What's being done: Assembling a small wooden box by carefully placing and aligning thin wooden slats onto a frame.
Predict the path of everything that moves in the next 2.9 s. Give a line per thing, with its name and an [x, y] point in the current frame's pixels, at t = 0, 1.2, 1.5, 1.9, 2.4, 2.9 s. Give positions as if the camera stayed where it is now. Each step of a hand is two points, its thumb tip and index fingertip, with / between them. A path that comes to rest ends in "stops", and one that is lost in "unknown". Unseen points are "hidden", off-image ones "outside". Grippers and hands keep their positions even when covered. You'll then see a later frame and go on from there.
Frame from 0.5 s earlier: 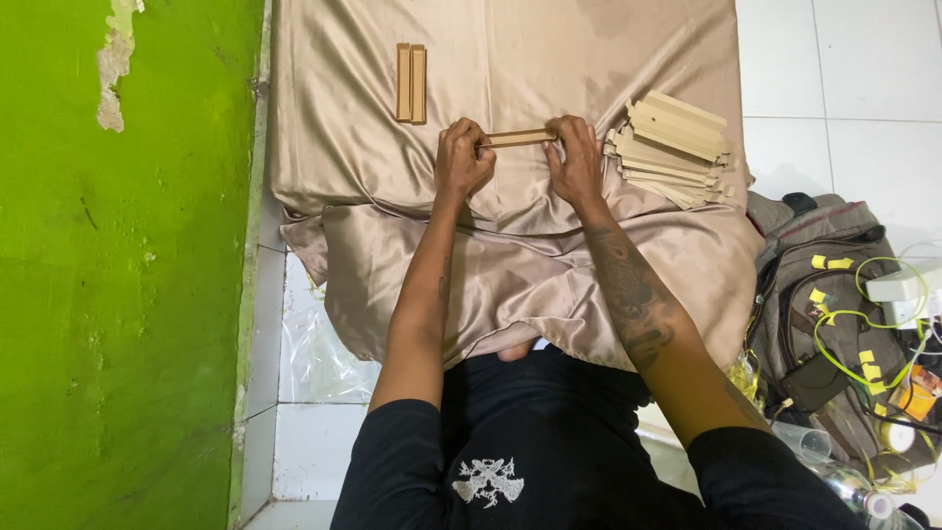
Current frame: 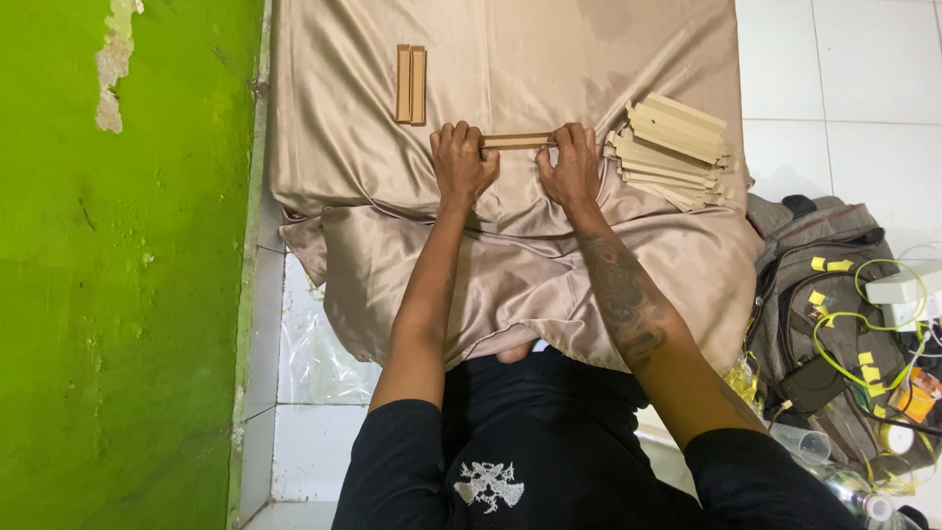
narrow folded brown cardboard box: [517, 141] [516, 142] [509, 128] [483, 104] [425, 83] [414, 77]
left hand: [486, 153]/[478, 148] [494, 144]/[494, 134] [489, 141]/[483, 138] [467, 131]/[459, 127] [426, 108]/[415, 96] [413, 107]/[397, 89]
right hand: [542, 149]/[551, 145] [543, 149]/[532, 136] [544, 149]/[552, 118] [545, 147]/[546, 139] stops

